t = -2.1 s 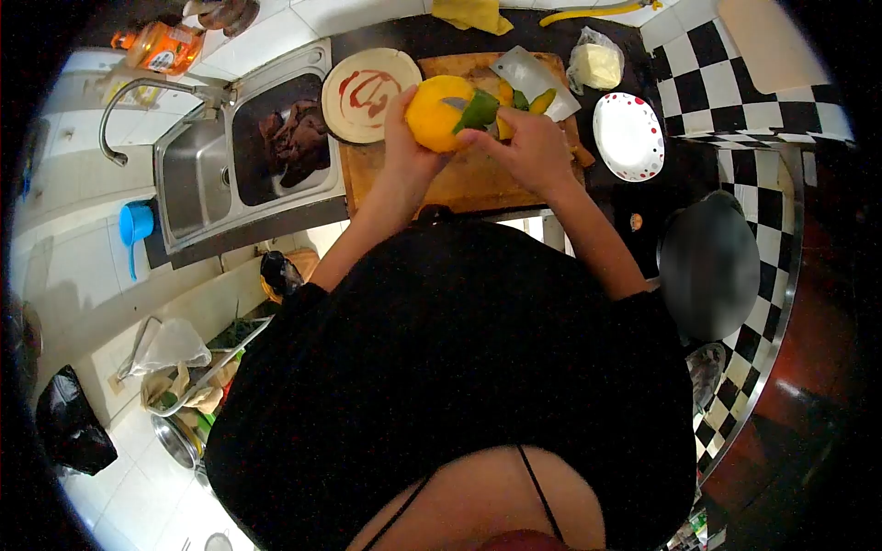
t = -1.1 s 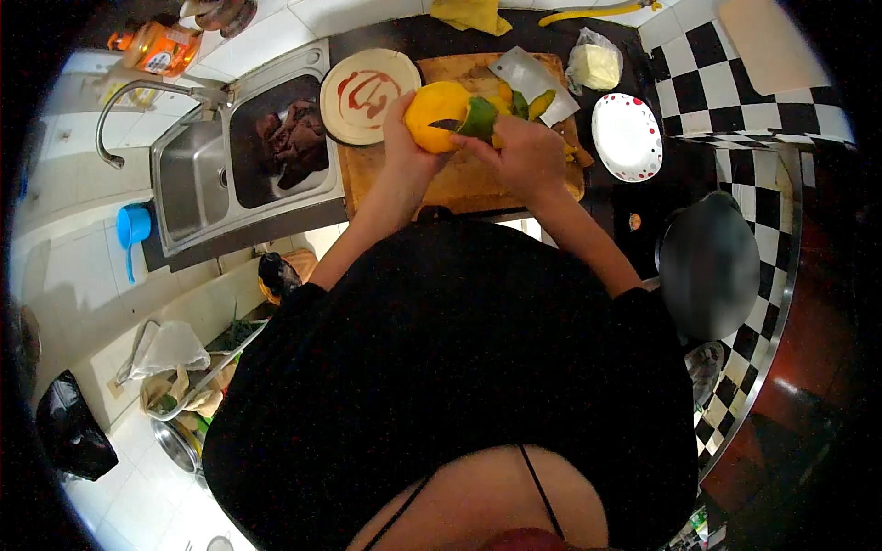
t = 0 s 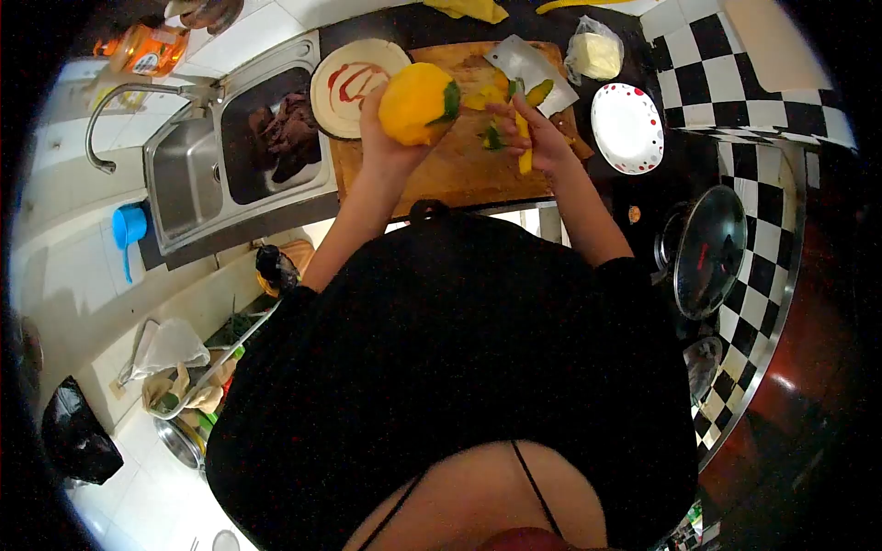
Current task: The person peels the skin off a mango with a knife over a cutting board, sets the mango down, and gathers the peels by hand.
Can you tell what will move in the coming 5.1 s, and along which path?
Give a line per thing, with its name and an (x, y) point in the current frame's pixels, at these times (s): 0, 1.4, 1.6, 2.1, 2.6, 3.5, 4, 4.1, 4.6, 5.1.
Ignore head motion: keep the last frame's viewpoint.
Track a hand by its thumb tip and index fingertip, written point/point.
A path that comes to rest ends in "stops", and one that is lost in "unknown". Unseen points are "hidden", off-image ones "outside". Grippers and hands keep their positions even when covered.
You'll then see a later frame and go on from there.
mango: (419, 105) (451, 101) (457, 97) (449, 108) (449, 114) (454, 115) stops
yellow-handled knife: (522, 127) (523, 102) (532, 104) (535, 96) (498, 85) (510, 98) (504, 101) (502, 108) (508, 98) (503, 106)
left hand: (389, 84)/(423, 73) (413, 77)/(447, 65) (418, 82)/(452, 74) (415, 82)/(455, 77) (424, 89)/(459, 85) (429, 92)/(458, 90) (433, 90)/(464, 88) stops
right hand: (522, 98)/(494, 106) (500, 104)/(500, 89) (498, 104)/(500, 91) (545, 95)/(536, 86) (481, 99)/(514, 106) (474, 117)/(508, 117) (467, 128)/(512, 115) (466, 128)/(511, 119) (473, 122)/(519, 106) (473, 119)/(515, 115)

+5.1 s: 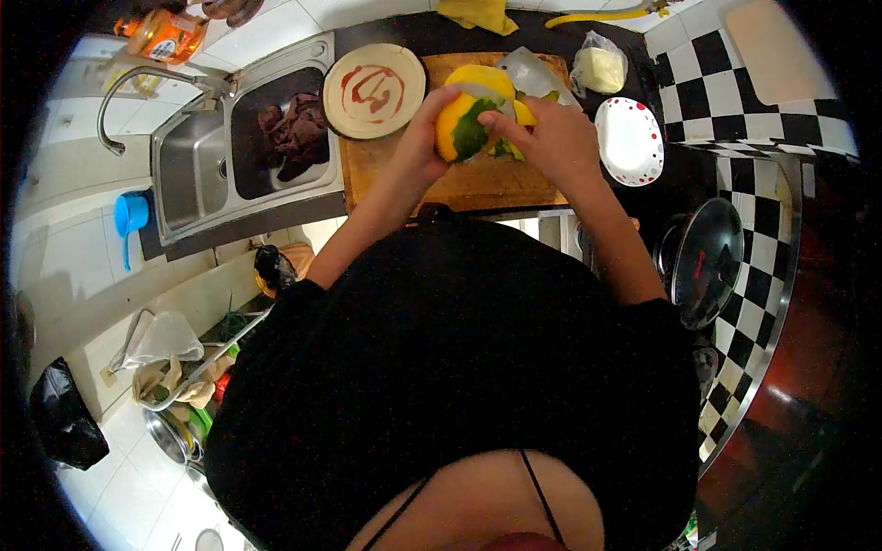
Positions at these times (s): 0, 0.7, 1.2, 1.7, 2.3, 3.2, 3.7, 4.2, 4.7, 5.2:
mango: (471, 113) (481, 115) (480, 116) (475, 117) (466, 107) (468, 107) (466, 101) (461, 102) (439, 102) (425, 127)
yellow-handled knife: (514, 109) (503, 135) (497, 145) (511, 126) (517, 114) (511, 118) (496, 123) (491, 129) (533, 108) (503, 116)
left hand: (452, 88)/(475, 91) (463, 90)/(486, 97) (460, 91)/(485, 95) (460, 83)/(490, 87) (439, 73)/(475, 71) (444, 71)/(478, 73) (442, 67)/(472, 68) (437, 69)/(465, 71) (406, 75)/(443, 72) (389, 95)/(437, 94)
right hand: (486, 119)/(525, 119) (482, 150)/(524, 141) (477, 159)/(516, 149) (497, 142)/(531, 133) (482, 155)/(531, 115) (479, 143)/(520, 116) (471, 140)/(512, 126) (470, 141)/(511, 129) (522, 119)/(527, 150) (497, 111)/(499, 131)

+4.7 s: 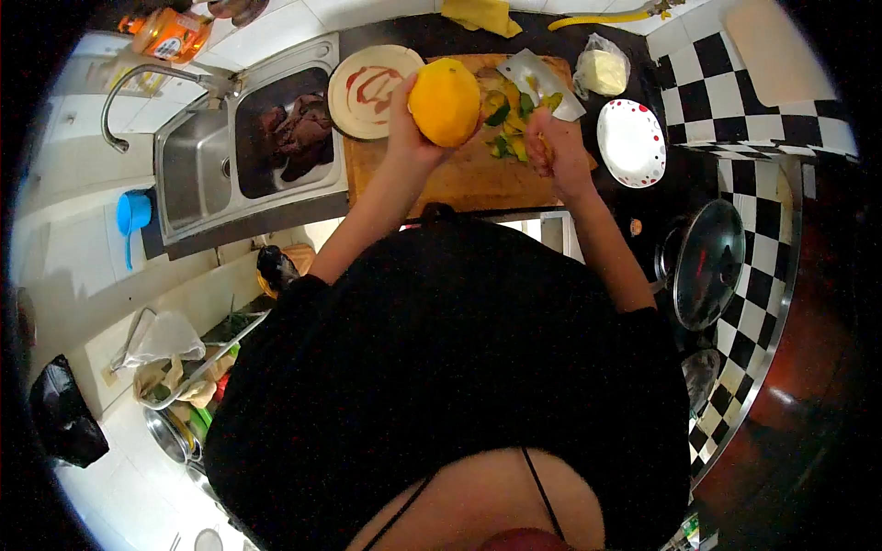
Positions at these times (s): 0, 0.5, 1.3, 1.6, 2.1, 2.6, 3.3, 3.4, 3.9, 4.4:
mango: (445, 102) (426, 126) (448, 141) (449, 135) (460, 129) (468, 126) (466, 129) (455, 134) (464, 142) (503, 130)
yellow-handled knife: (539, 109) (511, 117) (495, 128) (499, 124) (518, 97) (503, 102) (554, 104) (562, 107) (567, 121) (553, 122)
left hand: (412, 76)/(449, 73) (396, 95)/(443, 94) (426, 101)/(468, 104) (429, 95)/(462, 100) (436, 93)/(467, 95) (446, 102)/(451, 91) (428, 105)/(451, 103) (421, 112)/(438, 110) (460, 145)/(433, 124) (492, 140)/(477, 113)
right hand: (527, 119)/(532, 150) (503, 111)/(505, 132) (473, 142)/(517, 139) (478, 136)/(504, 145) (486, 120)/(511, 106) (477, 130)/(495, 123) (524, 127)/(533, 126) (541, 125)/(553, 121) (551, 134)/(557, 132) (576, 117)/(553, 113)

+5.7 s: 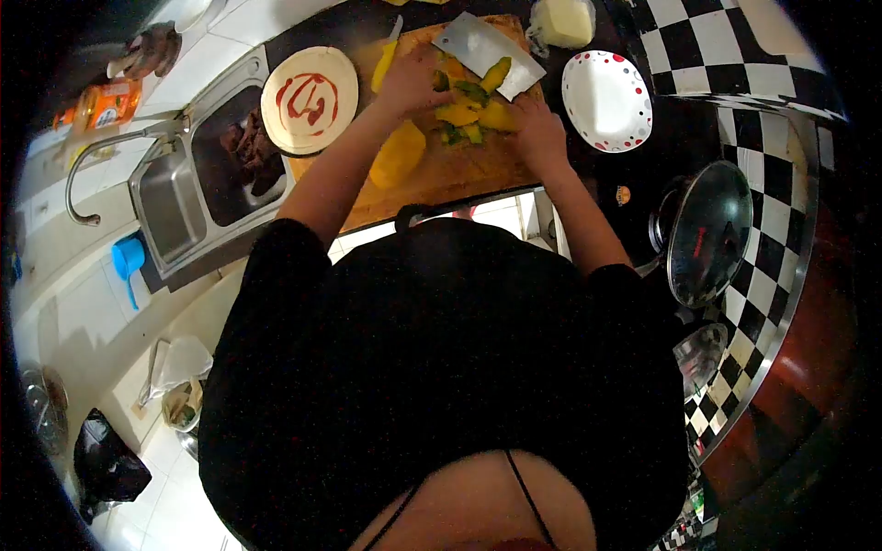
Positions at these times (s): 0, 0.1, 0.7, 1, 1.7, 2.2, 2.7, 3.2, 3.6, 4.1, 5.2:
bunch of mango peels: (473, 107) (475, 108) (485, 105) (484, 108) (480, 107) (489, 121) (493, 127) (512, 114) (502, 108) (541, 102) (543, 105)
left hand: (453, 95)/(437, 55) (455, 108)/(440, 64) (471, 129)/(471, 81) (466, 136)/(471, 96) (499, 136)/(495, 101) (467, 101)/(470, 81) (470, 63)/(480, 41) (469, 60)/(461, 57) (492, 101)/(482, 93) (429, 104)/(423, 90) (477, 128)/(493, 125)
right hand: (514, 132)/(514, 106) (511, 132)/(510, 105) (512, 128)/(512, 114) (501, 121)/(507, 110) (495, 100)/(475, 108) (491, 120)/(491, 108) (499, 129)/(494, 116) (519, 117)/(518, 101) (518, 103)/(506, 99) (547, 101)/(543, 88) (551, 104)/(548, 88)

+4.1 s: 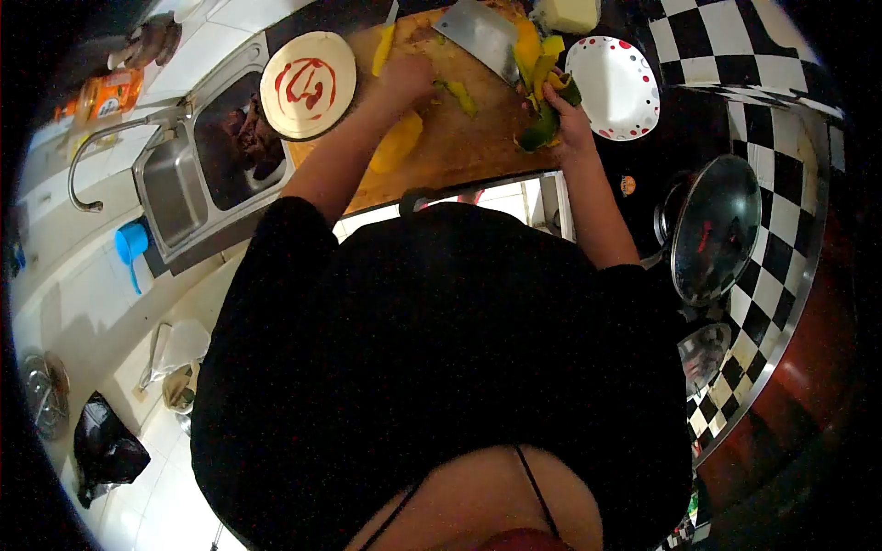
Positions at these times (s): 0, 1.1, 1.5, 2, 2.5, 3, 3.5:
left hand: (428, 87)/(421, 73) (476, 111)/(493, 109) (481, 112)/(492, 104) (438, 70)/(440, 52) (427, 112)/(422, 101) (421, 48)/(435, 47) (441, 47)/(428, 37)

